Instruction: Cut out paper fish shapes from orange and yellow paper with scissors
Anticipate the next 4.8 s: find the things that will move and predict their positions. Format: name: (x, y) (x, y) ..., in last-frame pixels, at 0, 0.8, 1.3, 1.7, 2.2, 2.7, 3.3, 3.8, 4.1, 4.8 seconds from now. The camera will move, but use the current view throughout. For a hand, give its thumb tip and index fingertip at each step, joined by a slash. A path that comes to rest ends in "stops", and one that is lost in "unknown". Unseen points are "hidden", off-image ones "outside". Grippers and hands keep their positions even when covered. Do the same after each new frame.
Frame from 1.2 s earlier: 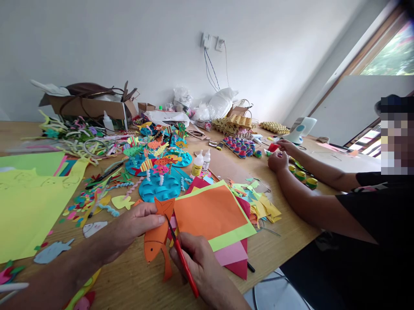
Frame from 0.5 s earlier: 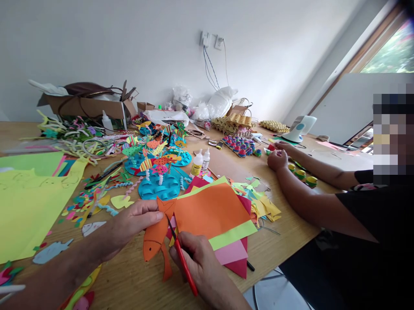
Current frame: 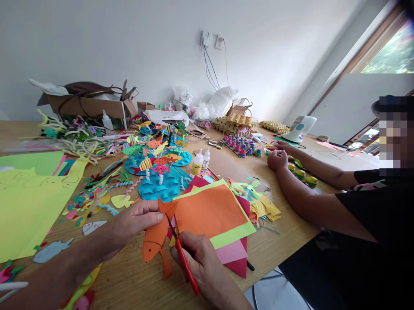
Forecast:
red-handled scissors: (182, 254) (183, 259) (189, 272) (190, 272) (191, 273) (189, 274) (189, 274) (188, 278) (187, 277) (183, 263)
orange paper fish: (156, 234) (162, 233) (174, 231) (175, 232) (178, 231) (180, 233) (181, 233) (178, 236) (181, 238) (176, 235)
left hand: (170, 215)/(173, 217) (171, 207)/(166, 211) (172, 212)/(168, 224) (173, 215)/(168, 224) (173, 214)/(167, 226) (175, 215)/(168, 228) (175, 216)/(168, 230) (172, 213)/(166, 227) (174, 216)/(169, 230) (176, 218)/(171, 233)
right hand: (170, 249)/(187, 262) (167, 241)/(172, 268) (172, 242)/(169, 267) (172, 240)/(169, 268) (173, 237)/(169, 268) (171, 238)/(172, 272) (173, 238)/(156, 253) (173, 240)/(158, 261) (171, 240)/(156, 260) (168, 242)/(165, 268)

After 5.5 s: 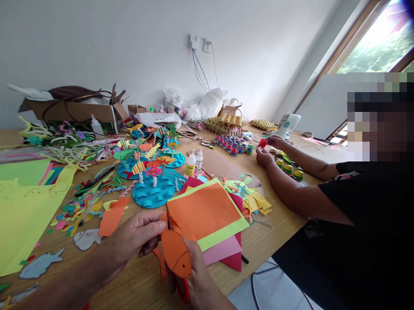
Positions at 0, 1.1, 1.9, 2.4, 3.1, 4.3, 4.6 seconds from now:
red-handled scissors: (185, 284) (192, 208) (174, 225) (174, 223) (165, 243) (167, 242) (170, 241)
orange paper fish: (175, 249) (148, 242) (126, 206) (127, 207) (119, 203) (124, 207) (126, 207)
left hand: (171, 222)/(164, 238) (156, 204)/(159, 218) (153, 202)/(142, 224) (157, 201)/(150, 216) (151, 196)/(146, 214) (156, 202)/(158, 211) (158, 204)/(160, 213)
right hand: (167, 241)/(150, 263) (173, 221)/(181, 214) (160, 218)/(164, 230) (160, 221)/(165, 229) (154, 241)/(159, 252) (157, 233)/(161, 249) (159, 236)/(163, 251)

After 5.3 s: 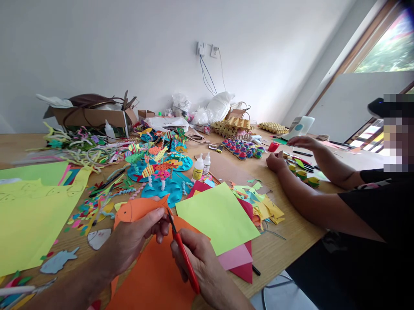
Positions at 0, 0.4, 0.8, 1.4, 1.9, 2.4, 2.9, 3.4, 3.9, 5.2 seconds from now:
orange paper fish: (139, 208) (141, 207) (142, 208) (143, 206) (144, 207) (145, 207) (151, 209) (142, 218) (144, 229) (160, 242)
left hand: (168, 209)/(172, 220) (166, 210)/(172, 222) (166, 213)/(170, 225) (166, 213)/(165, 228) (166, 213)/(165, 228) (166, 215)/(169, 227) (152, 195)/(161, 200) (152, 221)/(161, 223) (163, 213)/(156, 224) (176, 217)/(170, 226)
right hand: (172, 243)/(179, 259) (173, 246)/(183, 261) (174, 246)/(183, 262) (172, 247)/(185, 262) (173, 247)/(185, 262) (173, 246)/(185, 261) (179, 243)/(194, 259) (175, 252)/(191, 264) (174, 251)/(188, 263) (173, 241)/(180, 263)

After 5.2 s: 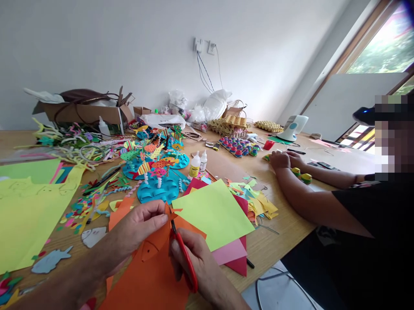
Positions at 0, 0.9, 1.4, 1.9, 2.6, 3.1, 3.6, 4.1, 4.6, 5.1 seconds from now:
red-handled scissors: (181, 246) (182, 248) (183, 248) (182, 251) (180, 255) (179, 258) (178, 258) (179, 263) (176, 267) (187, 254)
orange paper fish: (155, 239) (161, 242) (161, 243) (161, 245) (150, 250) (144, 255) (147, 254) (134, 266) hidden hidden
left hand: (172, 214)/(166, 223) (175, 216)/(171, 223) (174, 219)/(170, 224) (173, 216)/(170, 226) (171, 217)/(170, 225) (170, 224)/(167, 232) (167, 223)/(170, 227) (160, 234)/(160, 238) unknown
right hand: (169, 238)/(176, 259) (169, 237)/(173, 263) (175, 239)/(175, 267) (170, 243)/(178, 268) (168, 252)/(180, 269) (167, 254)/(181, 269) (168, 255)/(181, 270) (169, 262)/(184, 275) (166, 266)/(181, 278) (171, 248)/(185, 265)

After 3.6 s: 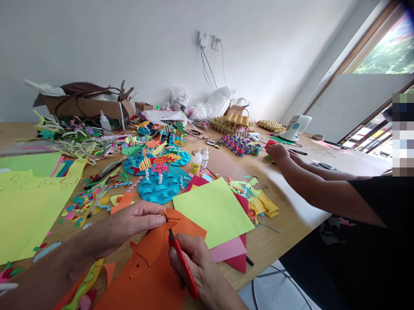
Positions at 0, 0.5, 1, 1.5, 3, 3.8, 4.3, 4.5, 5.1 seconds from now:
red-handled scissors: (179, 253) (180, 259) (177, 262) (188, 249) (190, 217) (197, 211) (198, 211) (193, 215) (181, 249)
orange paper fish: (148, 248) (135, 260) hidden hidden (161, 228) (166, 219) (161, 203) (154, 203) (148, 197)
left hand: (169, 218)/(171, 222) (161, 229)/(161, 233) unknown
right hand: (169, 250)/(182, 265) (170, 257)/(184, 270) (167, 261)/(182, 273) (173, 244)/(186, 260) (173, 223)/(178, 219) (181, 217)/(187, 214) (180, 210)/(187, 209) (178, 214)/(183, 218) (174, 248)/(181, 264)

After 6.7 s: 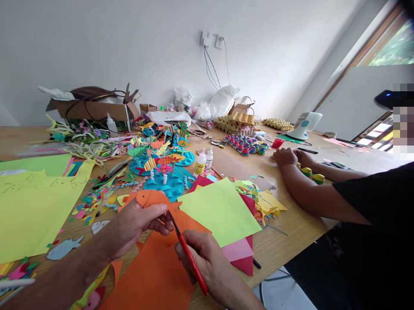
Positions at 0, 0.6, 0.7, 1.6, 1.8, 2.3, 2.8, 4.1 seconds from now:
red-handled scissors: (186, 248) (205, 231) (204, 222) (197, 217) (195, 239) (187, 242) stops
orange paper fish: (154, 199) (153, 197) (157, 202) (162, 226) (163, 218) (166, 221) (165, 224) (165, 228)
left hand: (170, 207)/(172, 217) (167, 201)/(168, 213) (171, 205)/(171, 220) (172, 213)/(160, 223) (171, 204)/(162, 215) (174, 208)/(171, 214) (175, 209)/(174, 213) (173, 209)/(174, 220)
right hand: (176, 243)/(188, 263) (184, 232)/(192, 233) (183, 224)/(190, 219) (184, 213)/(193, 220) (185, 233)/(196, 244) (179, 239)/(190, 251) (180, 240)/(193, 251) (180, 242)/(198, 255)

